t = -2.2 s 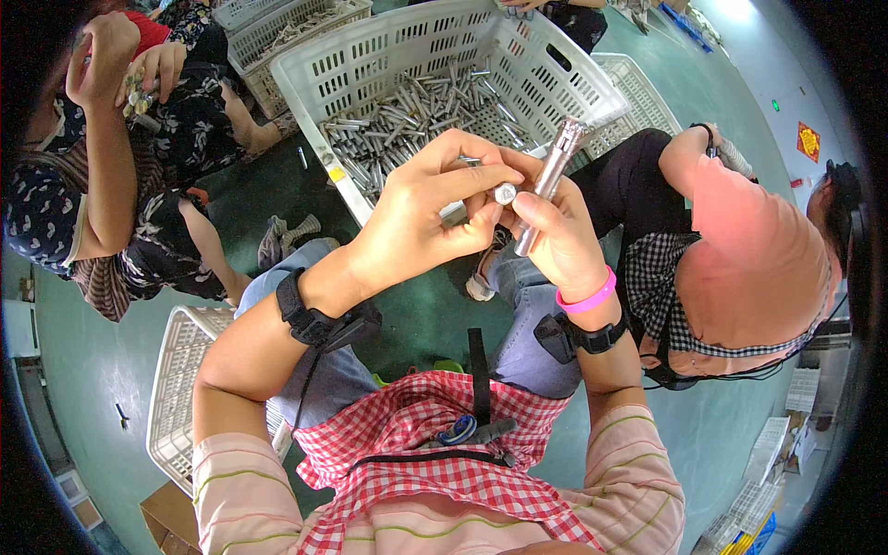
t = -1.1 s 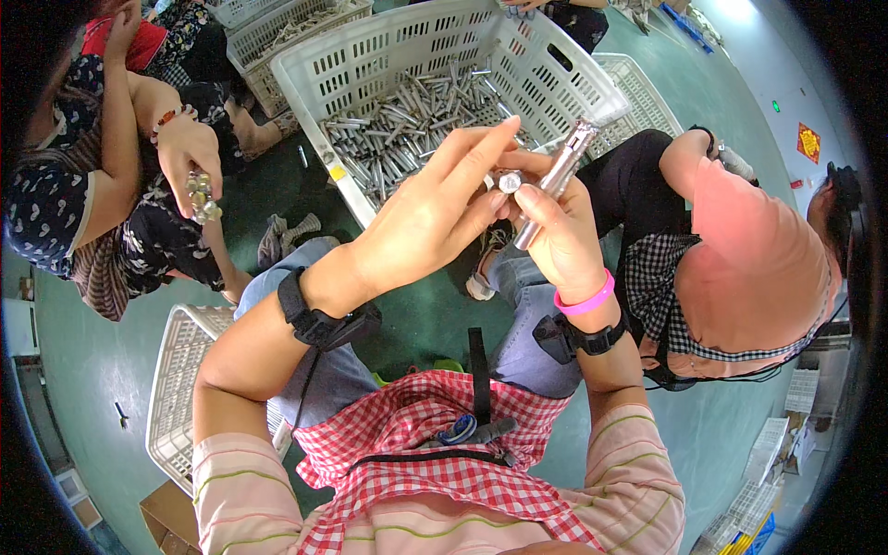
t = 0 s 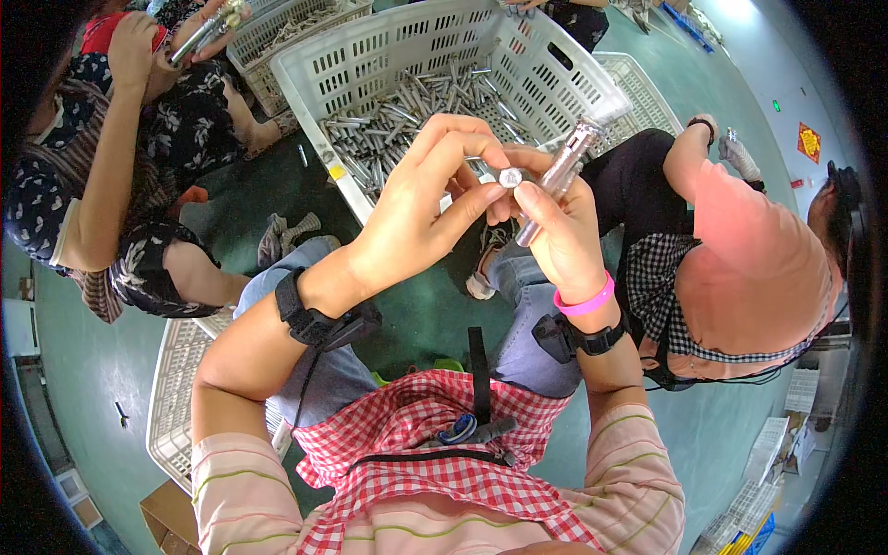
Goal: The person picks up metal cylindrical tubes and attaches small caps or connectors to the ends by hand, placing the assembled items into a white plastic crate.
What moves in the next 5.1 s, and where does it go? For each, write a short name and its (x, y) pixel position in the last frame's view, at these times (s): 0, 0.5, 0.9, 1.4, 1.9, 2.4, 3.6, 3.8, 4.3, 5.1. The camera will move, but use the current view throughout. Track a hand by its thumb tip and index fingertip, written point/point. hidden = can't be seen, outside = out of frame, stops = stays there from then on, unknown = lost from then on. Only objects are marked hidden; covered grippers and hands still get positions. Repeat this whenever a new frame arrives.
silver metal tube with shiny cap: (509, 182) (497, 201) (502, 192) (509, 176) (505, 180) (506, 183) (514, 189) (516, 189) (517, 195) (518, 201)
silver metal tube with dull cap: (556, 183) (550, 169) (545, 163) (553, 164) (551, 168) (548, 166) (549, 173) (552, 175) (556, 179) (561, 186)
silver metal tube with connector: hidden (558, 185) (554, 182) (558, 186) (558, 190) (555, 188) (557, 193) (560, 194) (566, 199) (569, 205)
left hand: (493, 188)/(498, 157) (493, 176)/(497, 155) (500, 174)/(502, 161) (499, 176)/(518, 149) (501, 179)/(518, 153) (499, 185)/(511, 156) (503, 193)/(524, 159) (509, 197)/(530, 161) (501, 203)/(527, 164) (504, 206)/(533, 172)
right hand: (524, 182)/(501, 153) (522, 181)/(500, 168) (524, 174)/(501, 168) (522, 174)/(508, 167) (517, 182)/(508, 172) (518, 183)/(508, 172) (520, 192)/(518, 185) (520, 193)/(521, 190) (524, 202)/(512, 190) (522, 212)/(517, 196)

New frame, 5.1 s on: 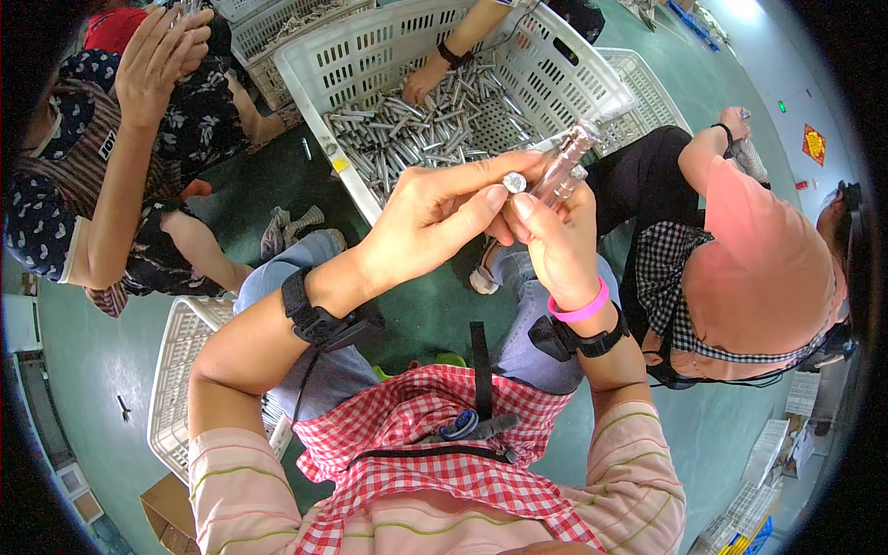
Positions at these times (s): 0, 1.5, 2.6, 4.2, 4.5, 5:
silver metal tube with shiny cap: (513, 185) (450, 131) (445, 138) (454, 161) (463, 175) (464, 182)
silver metal tube with dull cap: (558, 169) (553, 161) (490, 161) (500, 180) (509, 182) (513, 187)
silver metal tube with connector: (566, 189) (560, 187) (516, 182) (543, 192) (531, 200) (534, 195)
left hand: (499, 188)/(529, 155) (462, 131)/(464, 82) (475, 143)/(489, 137) (498, 186)/(503, 149) (502, 197)/(510, 163) (504, 204)/(515, 164)
right hand: (517, 195)/(513, 180) (534, 166)/(510, 148) (507, 172)/(507, 183) (519, 183)/(499, 171) (528, 179)/(489, 182) (523, 182)/(490, 186)

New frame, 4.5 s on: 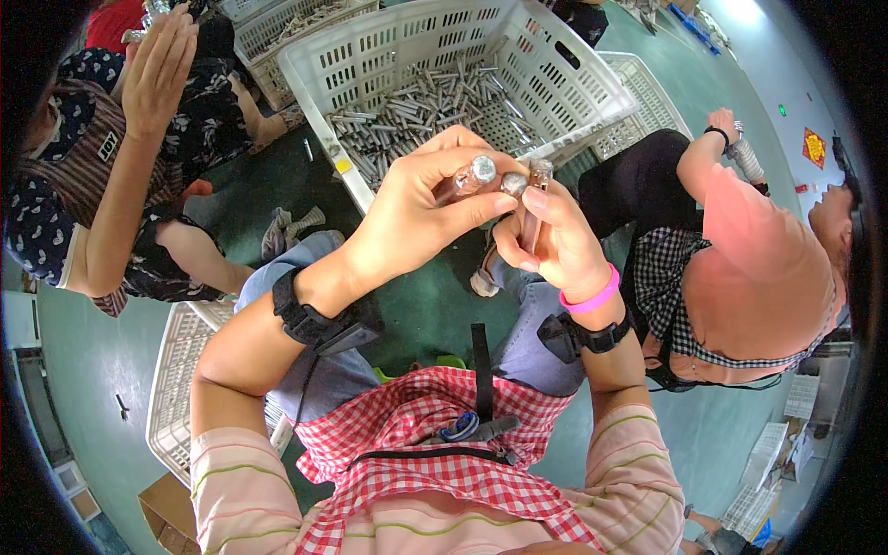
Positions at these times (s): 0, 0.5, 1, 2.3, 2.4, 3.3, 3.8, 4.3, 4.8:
silver metal tube with connector: (534, 205) (537, 201) (543, 201) (556, 186) (558, 185) (554, 191) (554, 190) (548, 187) (556, 189)
left hand: (505, 202)/(514, 169) (507, 210)/(519, 169) (503, 208)/(519, 159) (500, 213)/(505, 171) (499, 208)/(501, 173) (495, 193)/(493, 159) (509, 210)/(514, 175) stops
right hand: (531, 185)/(492, 187) (526, 188)/(493, 191) (526, 191)/(493, 186) (531, 197)/(504, 180) (525, 196)/(505, 175) (509, 189)/(495, 166) (530, 183)/(512, 174) stops

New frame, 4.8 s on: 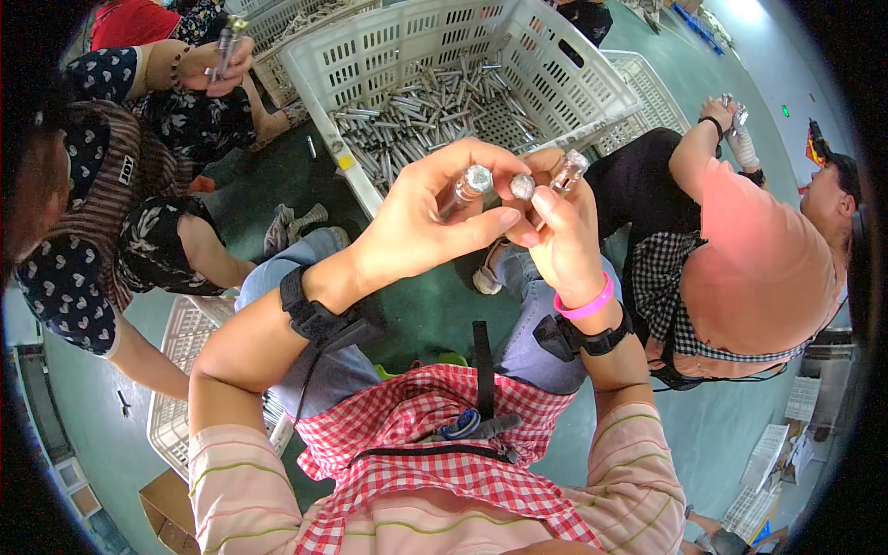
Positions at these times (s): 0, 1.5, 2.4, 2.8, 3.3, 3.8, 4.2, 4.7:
silver metal tube with shiny cap: (465, 191) (459, 182) (463, 184) (461, 181) (460, 179) (453, 168) (456, 178) (452, 169)
silver metal tube with connector: (559, 185) (538, 190) (545, 194) (539, 201) (534, 212) (541, 199) stops
left hand: (510, 210)/(517, 174) (496, 194)/(498, 169) (505, 201)/(504, 171) (504, 194)/(519, 177) (504, 199)/(513, 185) (502, 182)/(504, 164) (502, 196)/(511, 163) (501, 185)/(516, 177)
right hand: (535, 183)/(520, 172) (533, 184)/(500, 171) (535, 182)/(504, 178) (533, 185)/(496, 191) (525, 208)/(487, 205) (519, 182)/(481, 173) (528, 181)/(491, 185) (524, 182)/(482, 178)

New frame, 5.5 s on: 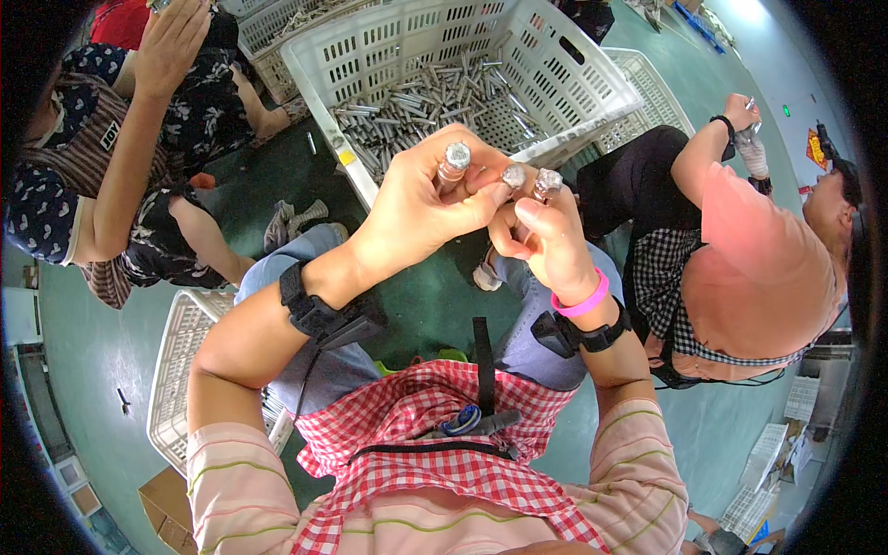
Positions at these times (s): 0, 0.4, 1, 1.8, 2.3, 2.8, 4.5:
right hand: (521, 191)/(487, 191) (520, 189)/(483, 189) (523, 187)/(497, 207) (521, 190)/(496, 209) (517, 197)/(499, 219) (517, 196)/(496, 218) (517, 193)/(492, 203)

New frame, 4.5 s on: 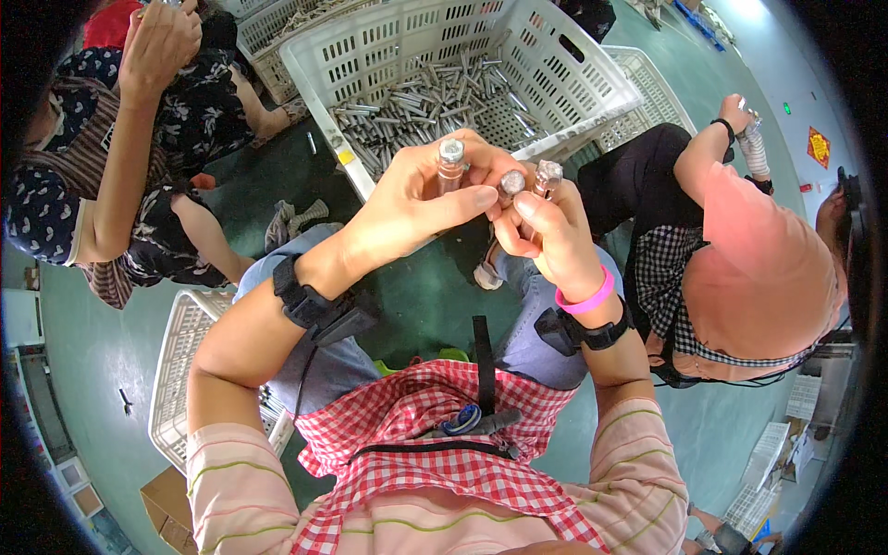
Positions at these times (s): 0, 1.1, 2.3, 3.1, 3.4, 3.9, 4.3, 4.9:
silver metal tube with dull cap: (509, 189) (513, 189) (516, 200) (518, 163) (506, 166) (510, 171) stops
silver metal tube with connector: (540, 196) (547, 194) (555, 194) (570, 185) (560, 189) (556, 186) (563, 185) (565, 185)
left hand: (496, 196)/(510, 175) (500, 198)/(519, 176) (501, 205)/(511, 186) (502, 197)/(500, 138) stops
right hand: (516, 191)/(491, 201) (521, 188)/(489, 182) (528, 198)/(495, 185) (521, 173)/(509, 149) (512, 176)/(502, 151) (524, 171)/(495, 163) (520, 174)/(502, 161) (520, 177)/(503, 167)

